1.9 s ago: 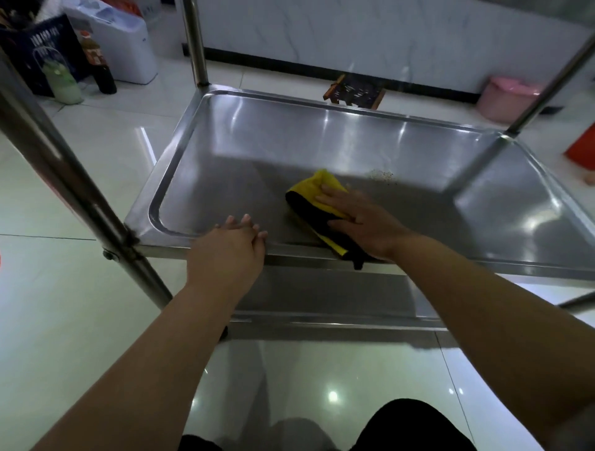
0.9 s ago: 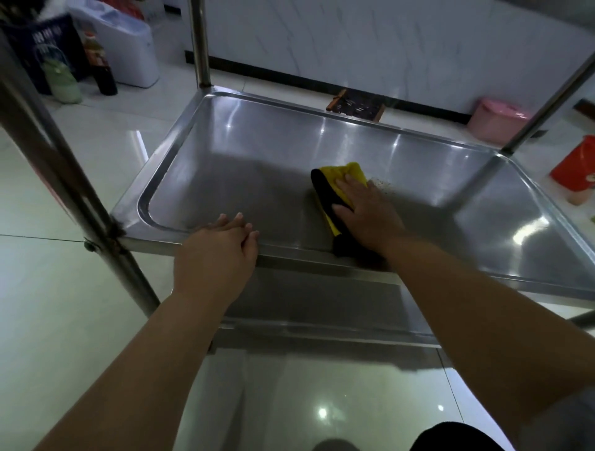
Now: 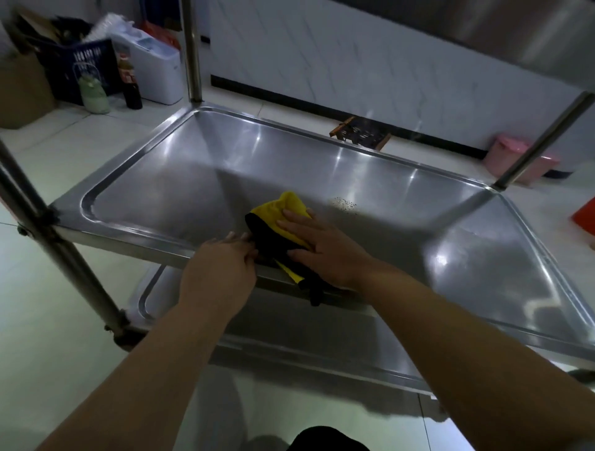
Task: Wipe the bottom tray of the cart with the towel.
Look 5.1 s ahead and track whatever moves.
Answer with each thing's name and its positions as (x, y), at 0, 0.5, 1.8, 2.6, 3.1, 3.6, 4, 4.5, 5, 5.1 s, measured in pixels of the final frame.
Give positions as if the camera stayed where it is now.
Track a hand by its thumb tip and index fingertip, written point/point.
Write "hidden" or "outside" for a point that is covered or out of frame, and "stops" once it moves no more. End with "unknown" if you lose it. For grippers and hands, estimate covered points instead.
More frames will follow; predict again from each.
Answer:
yellow and black towel: (283, 236) (341, 204) (357, 237) (343, 252) (378, 234) (405, 236) (388, 250) (400, 248) (412, 242) (412, 243)
stainless steel wheeled cart: (311, 228) (321, 226) (339, 236) (340, 236) (338, 236) (338, 236) (339, 236) (343, 238) (348, 242) (351, 241)
left hand: (246, 260)/(255, 254) (252, 247)/(253, 235) (266, 244)/(261, 233) (305, 258)/(300, 247) (305, 255)/(299, 242) (309, 254)/(301, 249) (307, 255)/(299, 247) (307, 256)/(300, 246) (322, 258)/(313, 257) (344, 258)/(337, 247)
right hand: (288, 248)/(278, 212) (335, 206)/(341, 182) (359, 244)/(350, 211) (345, 266)/(331, 235) (364, 234)/(365, 207) (399, 236)/(401, 210) (387, 258)/(379, 229) (393, 252)/(390, 224) (409, 240)/(413, 214) (407, 241)/(410, 215)

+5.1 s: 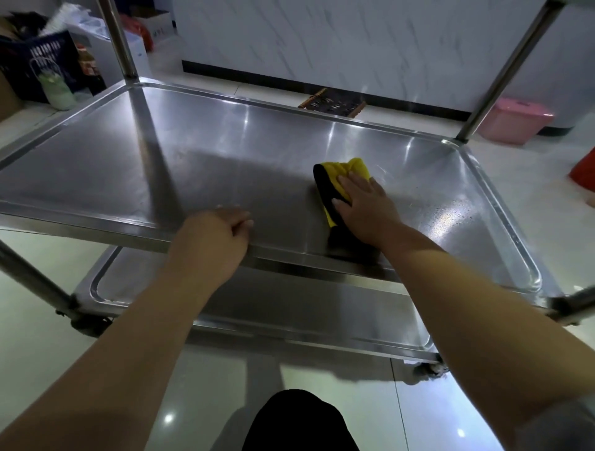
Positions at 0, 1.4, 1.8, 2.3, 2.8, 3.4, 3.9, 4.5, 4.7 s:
yellow and black towel: (342, 201) (319, 208) (326, 211) (349, 208) (336, 225) (353, 214) (349, 216) (337, 216) (319, 222)
stainless steel wheeled cart: (258, 200) (237, 195) (235, 194) (237, 196) (236, 198) (237, 193) (230, 192) (226, 190) (220, 187)
left hand: (248, 217)/(247, 208) (222, 218)/(218, 216) (220, 216)/(218, 206) (224, 215)/(219, 210) (227, 222)/(220, 226) (283, 229)/(283, 216) (273, 224)/(273, 211) (264, 223)/(263, 209) (254, 221)/(252, 205)
right hand: (334, 198)/(341, 172) (319, 212)/(314, 182) (319, 219)/(317, 188) (345, 206)/(348, 180) (332, 232)/(331, 202) (354, 217)/(350, 189) (348, 220)/(346, 194) (328, 223)/(328, 195) (320, 234)/(314, 203)

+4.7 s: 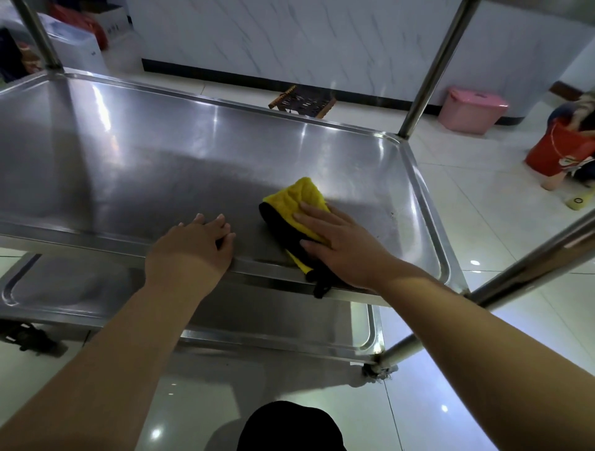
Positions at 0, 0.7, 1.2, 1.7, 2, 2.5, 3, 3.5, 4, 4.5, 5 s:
yellow and black towel: (299, 226) (347, 230) (354, 240) (354, 236) (391, 231) (396, 221) (385, 219) (388, 218) (413, 227) (423, 244) (413, 258)
stainless steel wheeled cart: (193, 197) (193, 196) (196, 196) (209, 192) (210, 194) (214, 195) (215, 196) (215, 193) (216, 193) stops
left hand: (233, 230)/(228, 213) (237, 226)/(231, 224) (240, 227)/(232, 224) (317, 243)/(319, 232) (315, 243)/(309, 229) (318, 241)/(308, 228) (317, 239)/(307, 229) (319, 240)/(309, 222) (320, 242)/(308, 224) (322, 244)/(311, 224) (323, 242)/(314, 227)
right hand: (301, 238)/(293, 207) (353, 237)/(344, 209) (354, 258)/(350, 233) (356, 248)/(349, 223) (392, 239)/(387, 219) (389, 215)/(392, 193) (378, 222)/(377, 198) (373, 214)/(377, 192) (402, 226)/(402, 210) (416, 248)/(417, 225) (404, 278)/(406, 261)

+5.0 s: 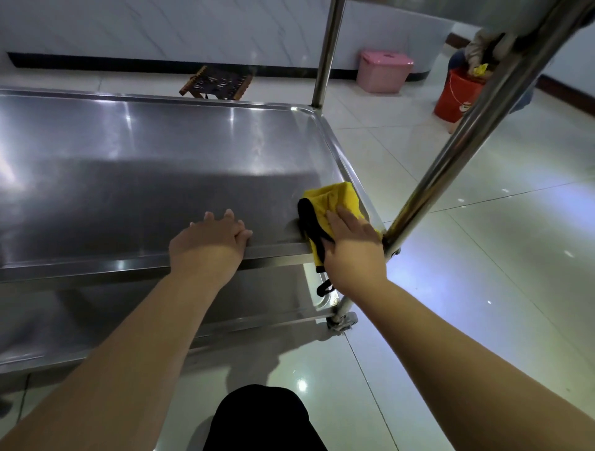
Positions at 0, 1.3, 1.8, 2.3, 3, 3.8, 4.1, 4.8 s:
yellow and black towel: (331, 221) (325, 215) (348, 212) (302, 216) (265, 219) (286, 220) (245, 218) (302, 216)
stainless steel wheeled cart: (125, 200) (137, 190) (144, 193) (146, 197) (128, 195) (111, 196) (112, 195) (119, 196)
left hand: (246, 225)/(237, 213) (251, 228)/(250, 208) (253, 229)/(248, 211) (251, 231)/(245, 209) (209, 236)/(195, 219) (186, 234)/(178, 218) (181, 233)/(173, 219) (189, 229)/(181, 214)
right hand: (325, 241)/(327, 225) (314, 234)/(313, 192) (350, 246)/(348, 204) (290, 241)/(294, 198) (238, 249)/(242, 198) (262, 244)/(270, 210) (220, 235)/(220, 201) (284, 237)/(287, 204)

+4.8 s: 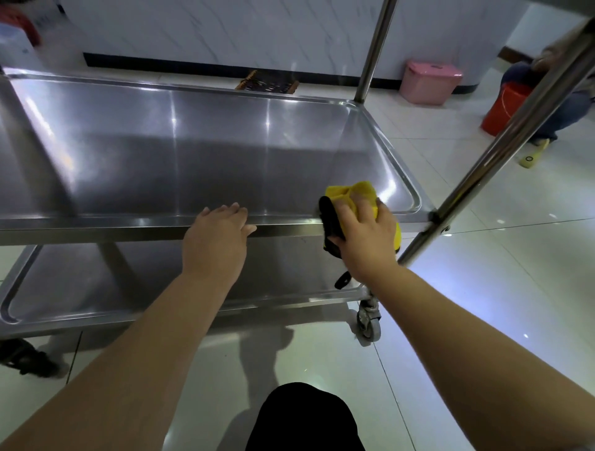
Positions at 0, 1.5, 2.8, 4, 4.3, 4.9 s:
yellow and black towel: (355, 219) (307, 218) (289, 216) (245, 217) (293, 214) (230, 214)
stainless steel wheeled cart: (191, 184) (201, 188) (213, 190) (211, 189) (210, 189) (191, 192)
left hand: (249, 221)/(241, 206) (238, 235)/(229, 211) (228, 246)/(231, 211) (180, 229)/(172, 225) (184, 230)/(172, 224) (159, 233)/(164, 219)
right hand: (334, 239)/(341, 206) (282, 230)/(283, 194) (275, 247)/(274, 207) (227, 244)/(227, 207) (273, 235)/(282, 195) (210, 245)/(214, 208)

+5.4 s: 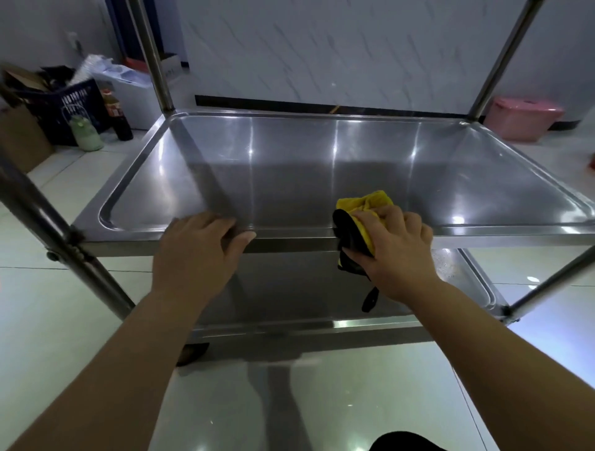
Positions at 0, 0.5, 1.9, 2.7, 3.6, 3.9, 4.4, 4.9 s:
yellow and black towel: (364, 231) (312, 228) (321, 235) (294, 238) (294, 244) (312, 249) (254, 252) (237, 252)
stainless steel wheeled cart: (325, 203) (326, 205) (339, 204) (332, 206) (340, 214) (335, 218) (319, 222) (307, 217)
left hand: (248, 233)/(232, 230) (250, 233)/(230, 228) (246, 239)/(222, 238) (221, 245)/(197, 248) (209, 256)/(192, 258) (212, 270)/(195, 276) (163, 295)/(165, 271) (70, 227)/(22, 200)
right hand: (344, 245)/(355, 213) (281, 243)/(287, 203) (296, 259)/(309, 220) (273, 266)/(283, 220) (273, 270)/(283, 230) (287, 280)/(300, 236) (231, 289)/(243, 242) (210, 289)/(219, 240)

